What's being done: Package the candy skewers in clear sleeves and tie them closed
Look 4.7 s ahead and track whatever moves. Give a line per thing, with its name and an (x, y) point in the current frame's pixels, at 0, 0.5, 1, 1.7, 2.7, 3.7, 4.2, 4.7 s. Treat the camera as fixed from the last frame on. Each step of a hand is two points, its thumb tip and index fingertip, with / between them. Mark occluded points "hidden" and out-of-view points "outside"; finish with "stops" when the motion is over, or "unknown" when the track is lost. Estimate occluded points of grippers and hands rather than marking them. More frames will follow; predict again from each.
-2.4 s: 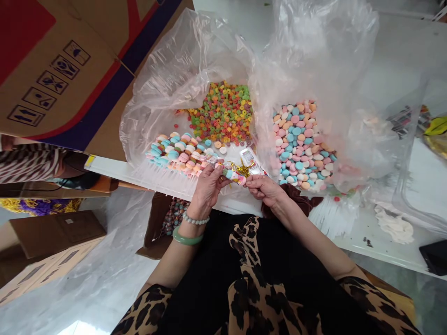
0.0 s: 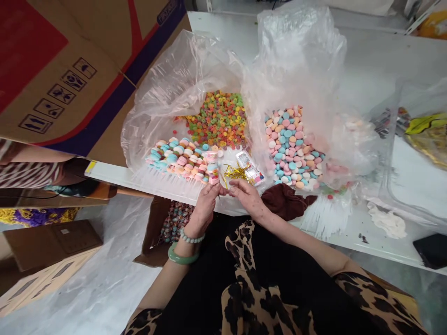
pastel marshmallow candy skewer: (213, 174) (233, 178) (227, 171) (205, 167) (228, 164) (243, 191) (250, 179) (250, 215)
clear printed candy sleeve: (213, 171) (234, 175) (228, 169) (205, 164) (229, 162) (245, 190) (252, 179) (253, 216)
gold twist tie: hidden hidden hidden (223, 168) hidden (224, 194) (221, 178) (219, 165)
left hand: (223, 184)/(223, 195) (235, 193)/(232, 206) (216, 194)/(220, 198) (205, 183)/(207, 188) (225, 180)/(222, 192) (226, 196)/(224, 206) (225, 180)/(222, 192) (226, 197)/(221, 208)

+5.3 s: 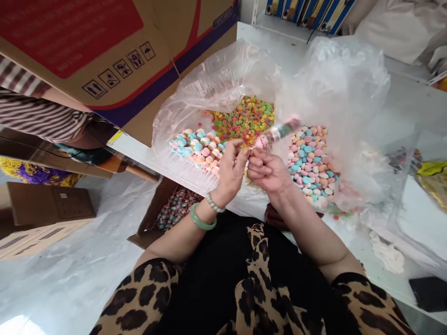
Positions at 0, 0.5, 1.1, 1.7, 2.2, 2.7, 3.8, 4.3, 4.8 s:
pastel marshmallow candy skewer: (277, 133) (225, 209) hidden hidden hidden hidden hidden hidden hidden
clear printed candy sleeve: (279, 132) (226, 209) hidden hidden hidden hidden hidden hidden hidden
gold twist tie: (250, 150) (234, 209) hidden hidden hidden hidden hidden hidden hidden
clear printed candy sleeve: hidden hidden (259, 167) (272, 170) (279, 180) (204, 184) (211, 189) (228, 165) (224, 167)
pastel marshmallow candy skewer: hidden hidden hidden hidden hidden hidden (250, 171) (247, 180) (244, 180)
left hand: (248, 149)/(245, 148) (229, 213)/(224, 216) (204, 225)/(207, 222) (249, 187)/(251, 185) (258, 188)/(257, 190) (212, 184)/(211, 188) (215, 181)/(216, 184) (241, 168)/(243, 171) (227, 161)/(231, 164)
right hand: (252, 151)/(249, 162) (229, 207)/(230, 212) (270, 179)/(270, 174) (282, 174)/(278, 172) (293, 172)/(290, 176) (236, 187)/(232, 189) (260, 187)/(259, 187) (259, 197)/(259, 199) (256, 194)/(257, 196)

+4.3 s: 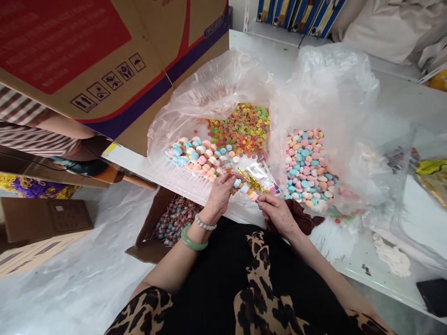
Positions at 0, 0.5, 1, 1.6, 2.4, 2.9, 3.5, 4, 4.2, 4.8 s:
clear printed candy sleeve: (225, 174) (222, 175) (232, 181) (229, 179) (228, 172) (224, 169) (223, 170) (224, 167) (222, 167) (219, 168)
pastel marshmallow candy skewer: (245, 188) (243, 188) (244, 172) (242, 176) (260, 165) (253, 182) (255, 182) (254, 183) (253, 186) (250, 186)
left hand: (239, 176)/(241, 179) (225, 169)/(228, 172) (241, 178)/(244, 180) (231, 172)/(230, 181) (227, 169)/(228, 174) (220, 166)/(223, 169) (218, 168)/(222, 169) (220, 167)/(224, 170) (220, 166)/(222, 166) (214, 167)/(219, 168)
right hand: (259, 205)/(258, 206) (256, 202)/(257, 203) (247, 190)/(250, 193) (246, 191)/(249, 193) (265, 185)/(265, 187) (266, 199)/(264, 202) (270, 199)/(267, 201) (273, 201)/(265, 198) (272, 203)/(264, 200) (265, 200)/(263, 203)

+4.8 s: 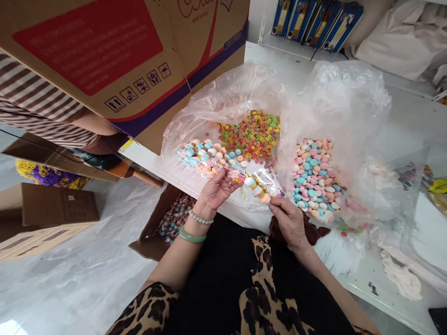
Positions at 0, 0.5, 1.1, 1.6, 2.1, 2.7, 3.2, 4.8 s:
clear printed candy sleeve: (228, 170) (232, 170) (232, 171) (235, 174) (245, 180) (241, 174) (235, 179) (237, 182)
pastel marshmallow candy skewer: (257, 190) (262, 187) (258, 191) (251, 192) (246, 181) (242, 175) (236, 180) (237, 183)
left hand: (224, 169)/(228, 170) (227, 169)/(231, 168) (231, 171)/(235, 169) (241, 179)/(245, 180) (255, 183)/(254, 185) (262, 188)/(258, 190) (247, 183)/(253, 187) (239, 194)/(237, 199)
right hand: (271, 205)/(269, 208) (277, 204)/(274, 205) (275, 207)/(269, 206) (262, 210)/(264, 209) (258, 197)/(258, 200) (259, 193)/(254, 185) (247, 199)/(243, 194) (269, 197)/(264, 200)

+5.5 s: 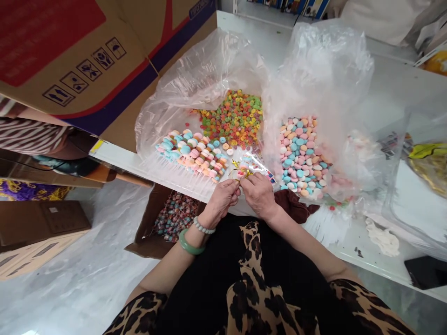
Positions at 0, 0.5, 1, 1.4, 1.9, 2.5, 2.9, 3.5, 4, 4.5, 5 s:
clear printed candy sleeve: (244, 169) (243, 170) (247, 174) (253, 208) (241, 145) (218, 205) (200, 218) (220, 197) (216, 211) hidden hidden
pastel marshmallow candy skewer: (244, 170) (243, 171) (247, 175) (251, 208) (241, 146) (217, 206) (199, 221) (219, 199) (215, 211) hidden hidden
gold twist tie: (239, 181) (239, 182) (241, 183) (235, 207) (239, 174) (225, 208) (204, 200) (224, 191) hidden hidden hidden
pastel marshmallow candy skewer: hidden hidden hidden hidden hidden hidden hidden hidden (212, 176) (211, 171) (250, 166)
left hand: (244, 180)/(237, 189) (241, 178)/(239, 186) (244, 182)/(240, 192) (240, 206)/(234, 213) (232, 173)/(236, 168) (212, 211)/(217, 207) (207, 207)/(210, 205) (226, 201)/(228, 196) (206, 212)/(220, 205) (195, 216)/(198, 212) (227, 196)/(229, 195)
right hand: (240, 182)/(240, 188) (241, 185)/(241, 188) (240, 185)/(245, 187) (239, 208)/(239, 210) (236, 163)/(237, 176) (223, 207)/(225, 215) (225, 198)/(225, 201) (227, 195)/(229, 201) (219, 212)/(223, 217) (207, 185)/(207, 188) (253, 182)/(251, 179)

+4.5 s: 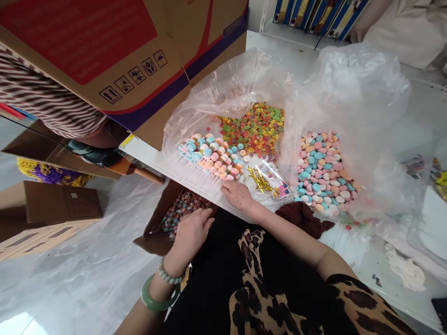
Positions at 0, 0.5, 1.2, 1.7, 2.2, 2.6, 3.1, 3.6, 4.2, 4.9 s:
pastel marshmallow candy skewer: (228, 175) (267, 175) (277, 167) (301, 164) (280, 169) (285, 166) (274, 167) (272, 165) (276, 164) (273, 181)
clear printed candy sleeve: hidden hidden (275, 182) (283, 176) (264, 174) (261, 171) (259, 173) (260, 178) (257, 176) (256, 188)
left hand: (209, 217)/(211, 214) (242, 201)/(243, 201) (259, 198)/(261, 199) (276, 188)/(276, 187) (281, 178)/(275, 179) (268, 174)/(264, 176) (265, 173)/(262, 175) (266, 174)/(263, 180) (258, 168)/(256, 172) (258, 184)/(252, 185)
right hand: (223, 188)/(222, 191) (269, 191)/(267, 187) (280, 177)/(280, 182) (294, 181)/(295, 184) (275, 187)/(275, 184) (276, 186)/(276, 183) (270, 187)/(273, 189) (269, 181)/(266, 181) (267, 183)/(267, 181) (264, 200)/(265, 196)

